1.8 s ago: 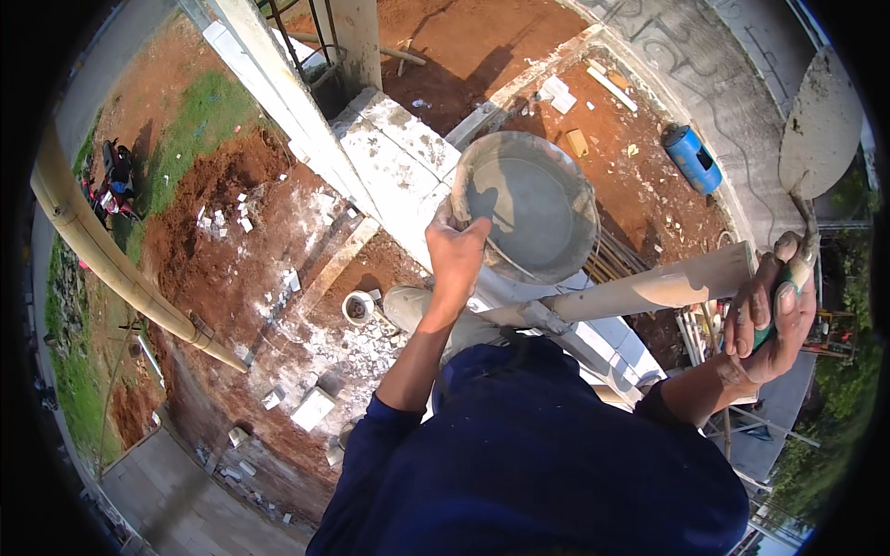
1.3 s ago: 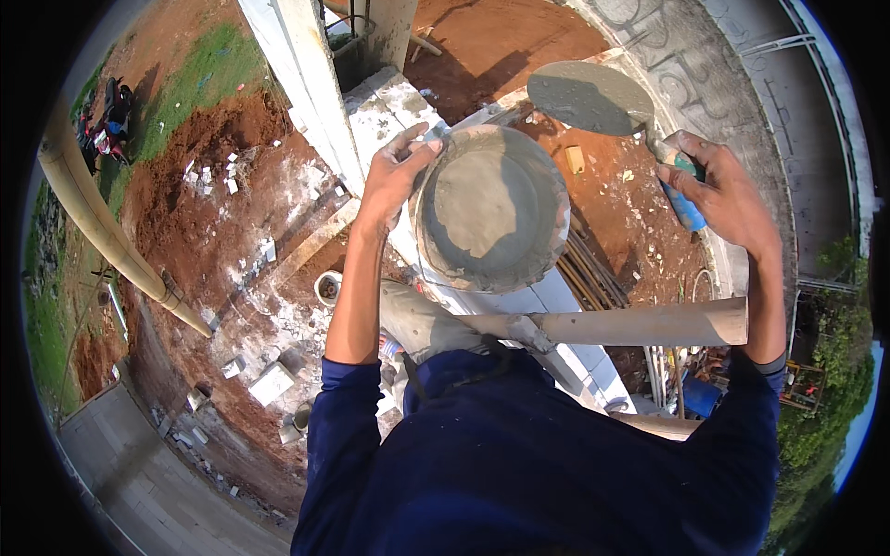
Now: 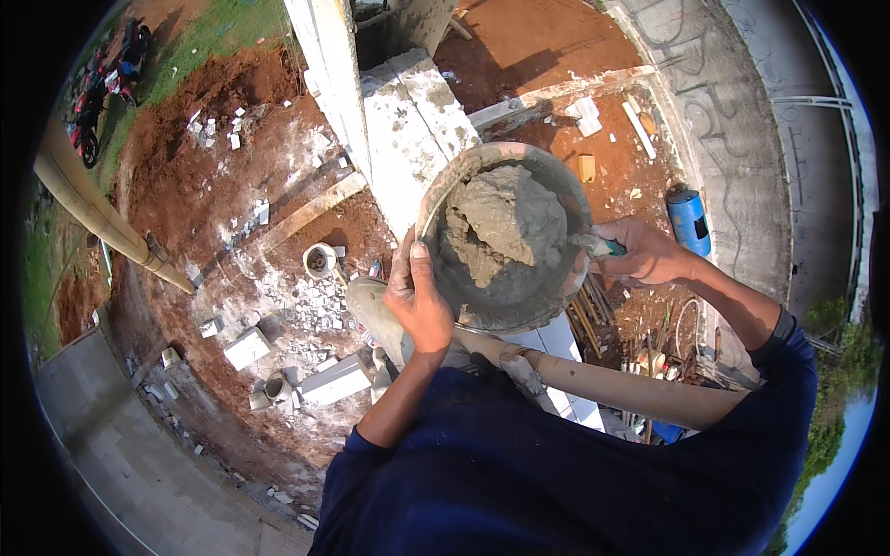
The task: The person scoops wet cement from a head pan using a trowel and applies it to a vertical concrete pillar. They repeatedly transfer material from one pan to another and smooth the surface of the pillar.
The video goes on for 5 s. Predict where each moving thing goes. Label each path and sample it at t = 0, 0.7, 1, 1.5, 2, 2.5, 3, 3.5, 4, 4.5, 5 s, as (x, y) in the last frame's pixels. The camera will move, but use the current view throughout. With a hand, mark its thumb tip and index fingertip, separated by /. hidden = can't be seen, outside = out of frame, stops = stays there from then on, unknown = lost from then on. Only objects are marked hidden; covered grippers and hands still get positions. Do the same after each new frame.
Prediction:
green-handled oval trowel: (542, 231) outside (559, 33) (552, 198) (525, 232) (532, 228) (526, 70) outside (550, 155) (522, 235) (522, 223)
white cement bucket with wire handle: (503, 239) (503, 234) (504, 235) (513, 225) (521, 225) (503, 223) (504, 222) (502, 223) (520, 214) (519, 211) (497, 213)
left hand: (420, 248)/(418, 228) (423, 268)/(404, 245) (454, 281)/(434, 248) (465, 241)/(451, 199) (459, 216)/(456, 197) (413, 220)/(421, 210) (430, 215)/(431, 205) (470, 263)/(435, 237) (474, 247)/(460, 198) (482, 216)/(462, 189) (411, 227)/(421, 215)
right hand: (592, 266)/(595, 266) (485, 4)/(517, 15) (649, 114)/(672, 106) (586, 226)/(580, 209) (573, 271)/(571, 263) (589, 265)/(586, 255) (616, 121)/(618, 126) (511, 38)/(526, 29) (618, 219)/(618, 198) (558, 277)/(555, 265) (580, 267)/(579, 260)

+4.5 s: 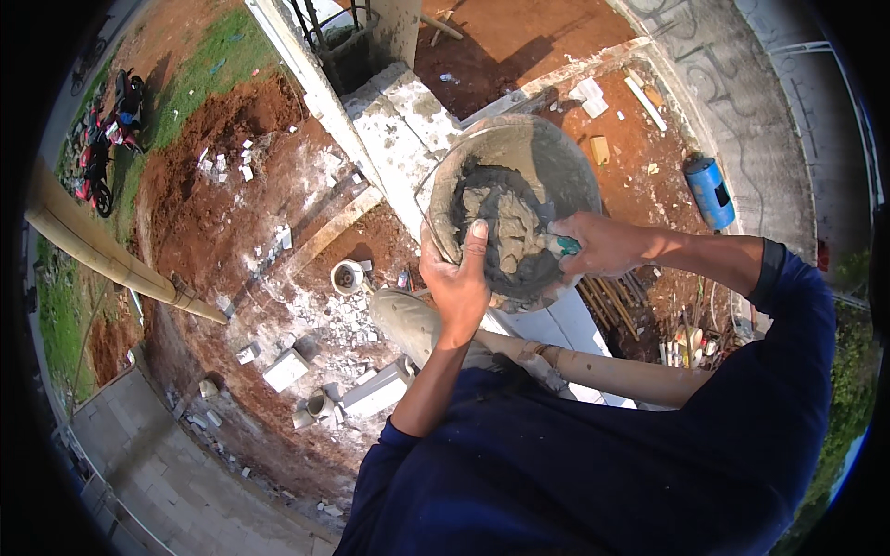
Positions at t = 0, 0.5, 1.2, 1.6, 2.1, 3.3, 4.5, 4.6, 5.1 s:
green-handled oval trowel: (526, 234) (521, 222) outside (500, 51) (506, 175) (504, 180) (459, 122) (475, 172) (355, 334)
white cement bucket with wire handle: (513, 211) (496, 215) (502, 216) (490, 211) (497, 200) (468, 203) (432, 232) (411, 255) (326, 360)
left hand: (476, 223)/(455, 198) (413, 241)/(423, 227) (439, 236)/(420, 220) (449, 258)/(414, 209) (453, 212)/(429, 161) (371, 191)/(380, 183) (409, 271)/(375, 222) (386, 289)/(348, 249) (328, 395)/(290, 362)
right hand: (567, 270)/(563, 258) (585, 259)/(583, 252) (445, 9)/(463, 1) (587, 90)/(606, 91) (556, 224)/(547, 202) (577, 220)/(571, 218) (590, 188)/(599, 175) (620, 260)/(622, 228) (432, 379)/(425, 348)

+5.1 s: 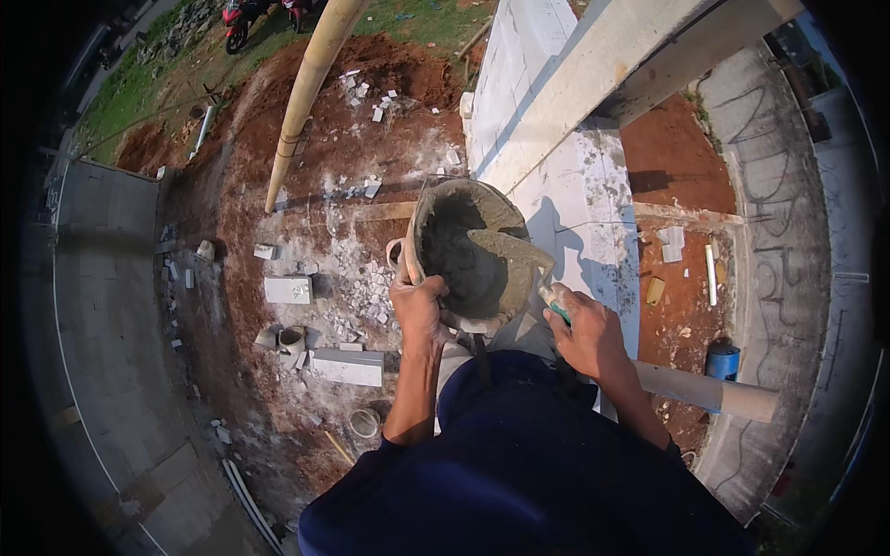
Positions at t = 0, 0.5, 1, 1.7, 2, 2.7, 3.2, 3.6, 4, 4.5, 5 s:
green-handled oval trowel: (517, 250) (469, 280) (501, 260) (624, 181) (635, 87) (533, 231) (497, 255) (532, 239) (620, 184) (643, 89) (537, 240)
white cement bucket with wire handle: (469, 256) (466, 257) (511, 240) (540, 244) (531, 263) (505, 243) (525, 232) (533, 231) (529, 257) (512, 267) (512, 233)
left hand: (446, 285)/(427, 238) (438, 296)/(428, 233) (468, 280)/(452, 219) (501, 266)/(492, 217) (494, 280)/(487, 225) (477, 265)/(471, 210) (484, 247)/(489, 189) (494, 249)/(487, 203) (488, 266)/(484, 247) (474, 278)/(469, 238) (477, 254)/(472, 207)
right hand: (555, 317)/(562, 292) (489, 329)/(488, 322) (521, 320)/(515, 314) (628, 221)/(626, 224) (620, 113)/(623, 121) (542, 289)/(550, 276) (513, 290)/(514, 292) (555, 289)/(542, 284) (629, 221)/(621, 221) (619, 123)/(626, 124) (543, 292)/(550, 279)

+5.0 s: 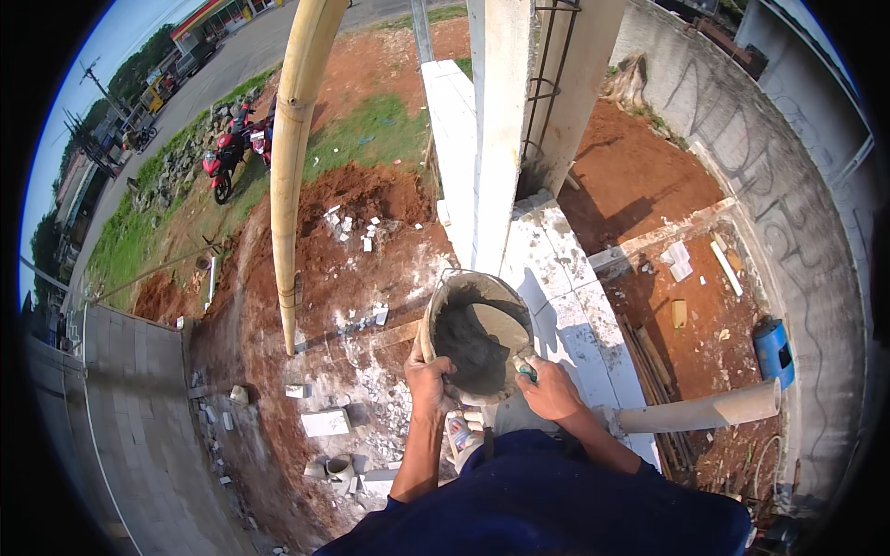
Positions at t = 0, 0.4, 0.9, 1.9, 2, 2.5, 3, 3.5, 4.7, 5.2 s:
green-handled oval trowel: (505, 334) (492, 351) (500, 353) (543, 270) (559, 231) (565, 144) (508, 322) (493, 293) (513, 300) (555, 151)
white cement bucket with wire handle: (477, 336) (489, 333) (500, 326) (512, 328) (513, 331) (504, 354) (484, 326) (484, 316) (478, 315) (463, 344)
left hand: (451, 363)/(437, 325) (462, 355)/(454, 307) (485, 353)/(486, 299) (476, 351)/(470, 321) (473, 360)/(470, 330) (473, 376)/(463, 340) (456, 356)/(441, 314) (450, 344)/(444, 299) (450, 326)/(437, 295) (435, 366)/(419, 334)
right hand: (522, 377)/(530, 363) (507, 377)/(507, 352) (509, 381)/(510, 373) (576, 309)/(564, 310) (582, 272)/(570, 269) (551, 186)/(562, 180) (531, 369)/(540, 353) (517, 348)/(519, 318) (548, 335)/(532, 335) (553, 183)/(560, 177)

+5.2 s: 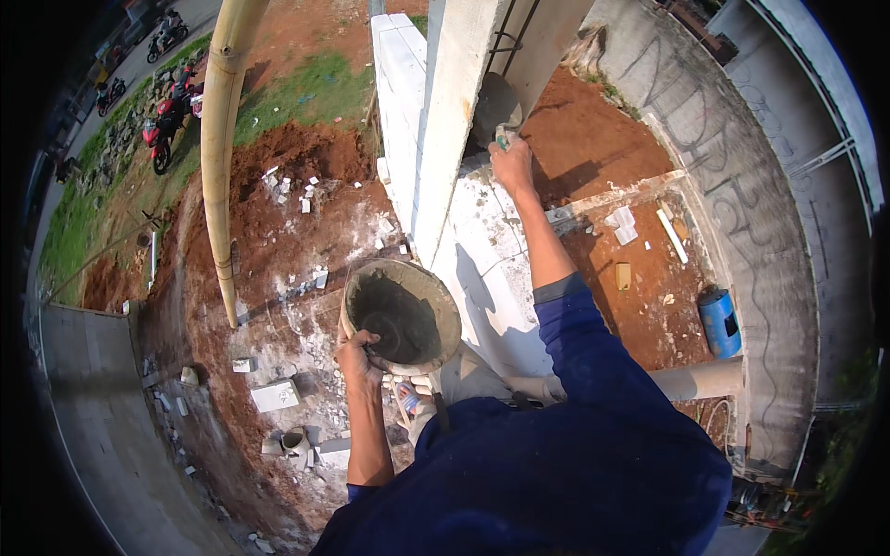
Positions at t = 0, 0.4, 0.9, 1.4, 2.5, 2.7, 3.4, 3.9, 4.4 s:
green-handled oval trowel: (498, 111) (482, 212) (405, 305) (392, 317) (520, 113) (559, 177) (573, 196) (572, 198) (559, 203)
white cement bucket with wire handle: (400, 317) (391, 307) (402, 286) (408, 292) (355, 419) (350, 422) (117, 435) (278, 358) (278, 358)
left hand: (373, 343)/(354, 310) (365, 335)/(343, 294) (369, 313)/(358, 258) (386, 290)/(396, 248) (361, 427)/(356, 427) (347, 441)/(360, 439) (172, 423)/(162, 459) (436, 338)/(430, 338) (457, 227)/(450, 231)
right hand: (494, 145)/(501, 138) (480, 281)/(482, 263) (444, 344)/(442, 315) (408, 347)/(407, 350) (489, 164)/(491, 162) (521, 208)/(533, 212) (532, 220)/(550, 225) (535, 222)/(558, 228) (525, 224)/(529, 229)

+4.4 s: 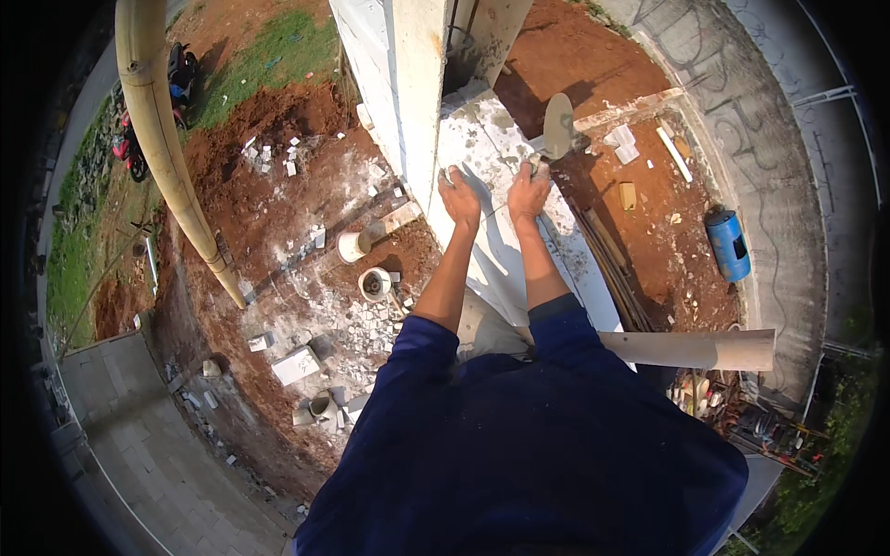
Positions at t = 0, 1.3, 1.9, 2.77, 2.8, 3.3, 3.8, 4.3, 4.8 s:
green-handled oval trowel: (556, 132) (551, 84) (405, 24) (401, 13) (398, 14) (541, 83) (512, 79) (510, 79) (521, 80)
left hand: (444, 170)/(438, 174) (450, 145)/(428, 160) (447, 147)/(426, 160) (450, 151)/(428, 165) (450, 150)/(428, 164) (447, 144)/(425, 158) (445, 152)/(425, 162) (445, 147)/(423, 160) (455, 139)/(434, 154)
right hand: (520, 159)/(525, 162) (506, 96)/(512, 102) (461, 25)/(460, 30) (449, 26)/(448, 31) (455, 24)/(453, 29) (508, 81)/(506, 88) (491, 95)/(490, 103) (491, 93)/(488, 99) (504, 85)/(500, 92)

